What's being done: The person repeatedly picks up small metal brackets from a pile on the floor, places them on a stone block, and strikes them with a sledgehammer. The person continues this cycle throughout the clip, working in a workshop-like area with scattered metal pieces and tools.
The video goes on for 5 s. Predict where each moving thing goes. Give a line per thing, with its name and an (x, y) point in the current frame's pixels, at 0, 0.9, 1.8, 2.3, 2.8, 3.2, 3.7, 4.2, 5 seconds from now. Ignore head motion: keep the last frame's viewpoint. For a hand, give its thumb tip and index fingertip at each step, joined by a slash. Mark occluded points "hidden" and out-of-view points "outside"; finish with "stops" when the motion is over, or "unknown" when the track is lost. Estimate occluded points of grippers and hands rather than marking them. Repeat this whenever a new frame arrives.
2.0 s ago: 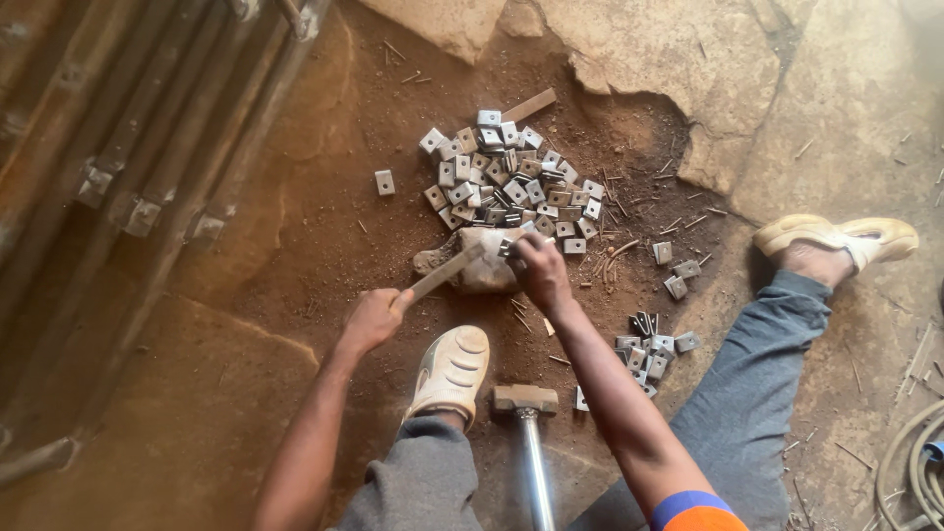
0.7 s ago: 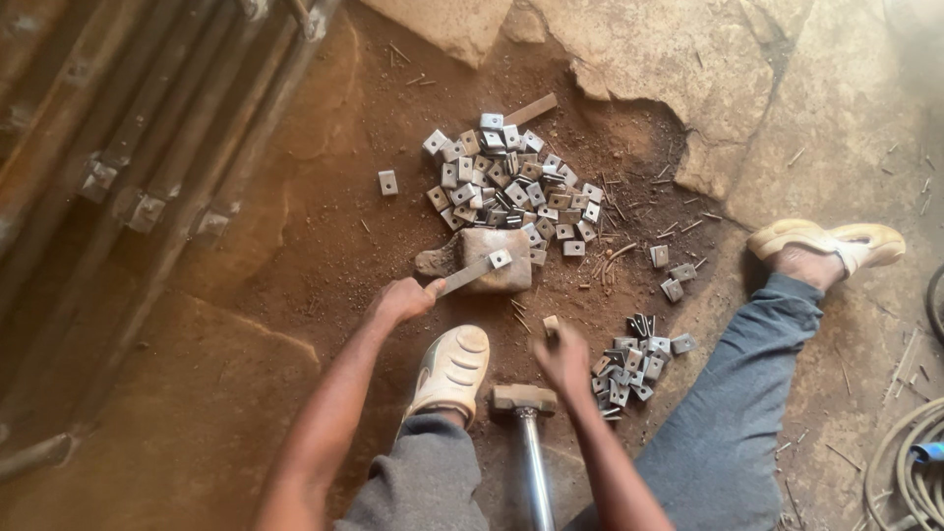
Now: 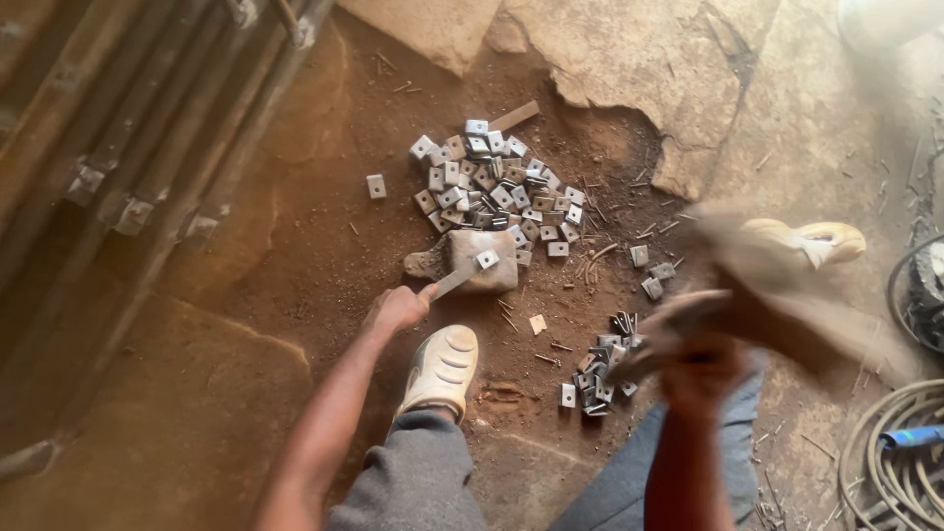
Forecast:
sledgehammer with metal handle: (760, 307) (786, 246) (523, 242) (591, 239) (630, 207) (532, 224) (530, 287) (519, 417) (518, 426)
flat metal bar: (457, 277) (458, 275) (457, 270) (461, 271) (464, 274) (460, 279) (464, 277) (457, 273) (477, 234)
left hand: (433, 285)/(409, 302) (439, 282)/(416, 299) (438, 275)/(414, 293) (440, 277)/(420, 301) (443, 279)/(419, 298) (446, 284)/(424, 302) (445, 282)/(421, 297) (421, 302)/(413, 310) (450, 283)/(446, 282)
right hand: (644, 352)/(653, 334) (622, 258)/(648, 250) (523, 287)/(534, 255) (540, 279)/(547, 267) (566, 263)/(588, 253) (541, 290)/(555, 253) (526, 340)/(540, 307) (522, 471)/(540, 429) (517, 455)/(535, 424)

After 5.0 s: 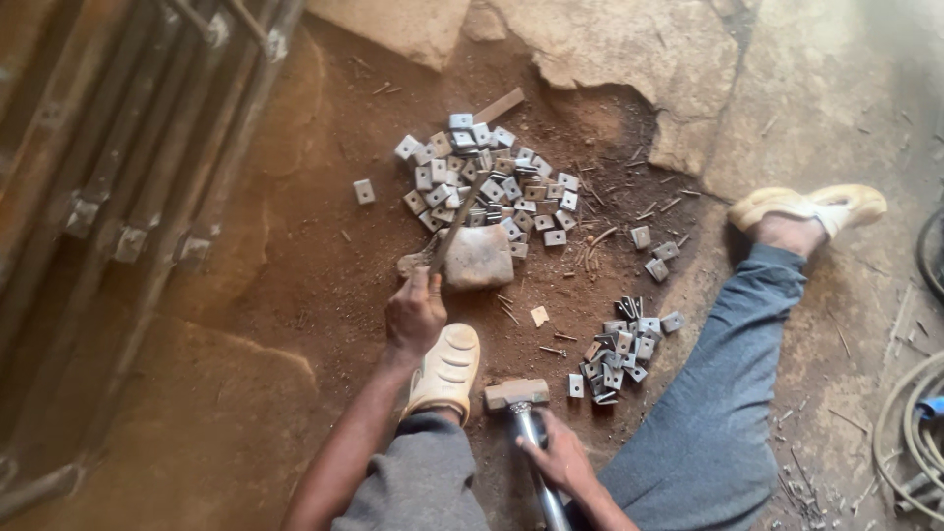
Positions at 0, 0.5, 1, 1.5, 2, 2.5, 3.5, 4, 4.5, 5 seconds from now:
sledgehammer with metal handle: (521, 412) (530, 408) (530, 408) (530, 408) (530, 408) (530, 408) (568, 318) (574, 224) (740, 175) (572, 209)
flat metal bar: (457, 226) (379, 280) (397, 292) (441, 299) (448, 279) (454, 269) (459, 264) stops
small metal bracket with hole: hidden hidden (656, 299) (532, 266) (492, 248) stops
left hand: (434, 278)/(431, 276) (380, 332)/(388, 322) (386, 340)/(397, 330) (415, 316)/(414, 323) (418, 294)/(411, 314) (431, 274)/(419, 294) (439, 272)/(420, 289) stops
right hand: (521, 440)/(539, 408) (643, 312)/(659, 307) (649, 302)/(656, 294) (539, 263)/(533, 258) (496, 259)/(490, 240) (485, 256)/(480, 250) (558, 384)/(565, 363) (516, 272)/(525, 250) (609, 240)/(634, 223) (559, 275)/(569, 257)

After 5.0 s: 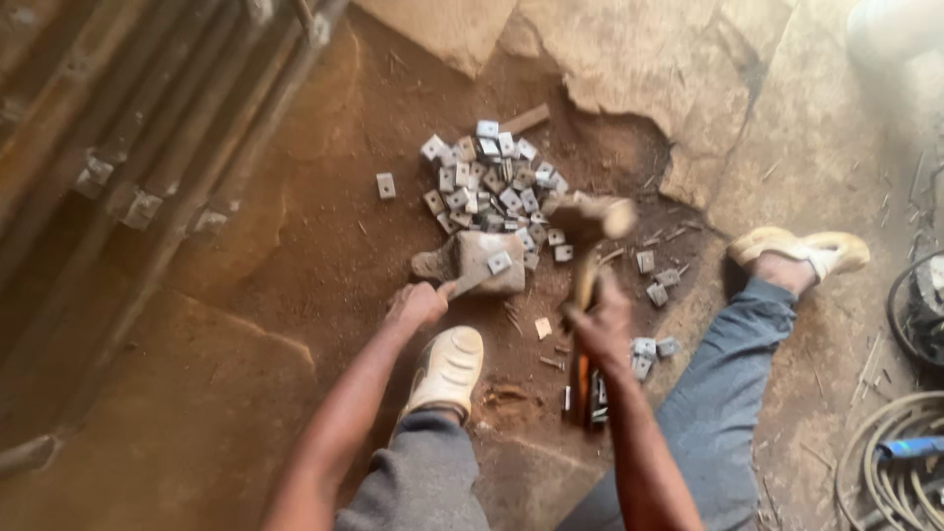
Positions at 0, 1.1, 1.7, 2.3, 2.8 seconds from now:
sledgehammer with metal handle: (588, 239) (545, 270) (527, 299) (521, 422) (514, 419)
flat metal bar: (470, 280) (474, 283) (474, 280) (485, 255) (449, 285)
left hand: (452, 281)/(430, 297) (452, 278)/(431, 296) (453, 279)/(431, 298) (453, 282)/(447, 280) (426, 324)/(427, 315)
right hand: (569, 301)/(580, 285) (532, 316)/(547, 299) (521, 347)/(534, 320) (517, 466)/(539, 429) (555, 385)/(576, 365)

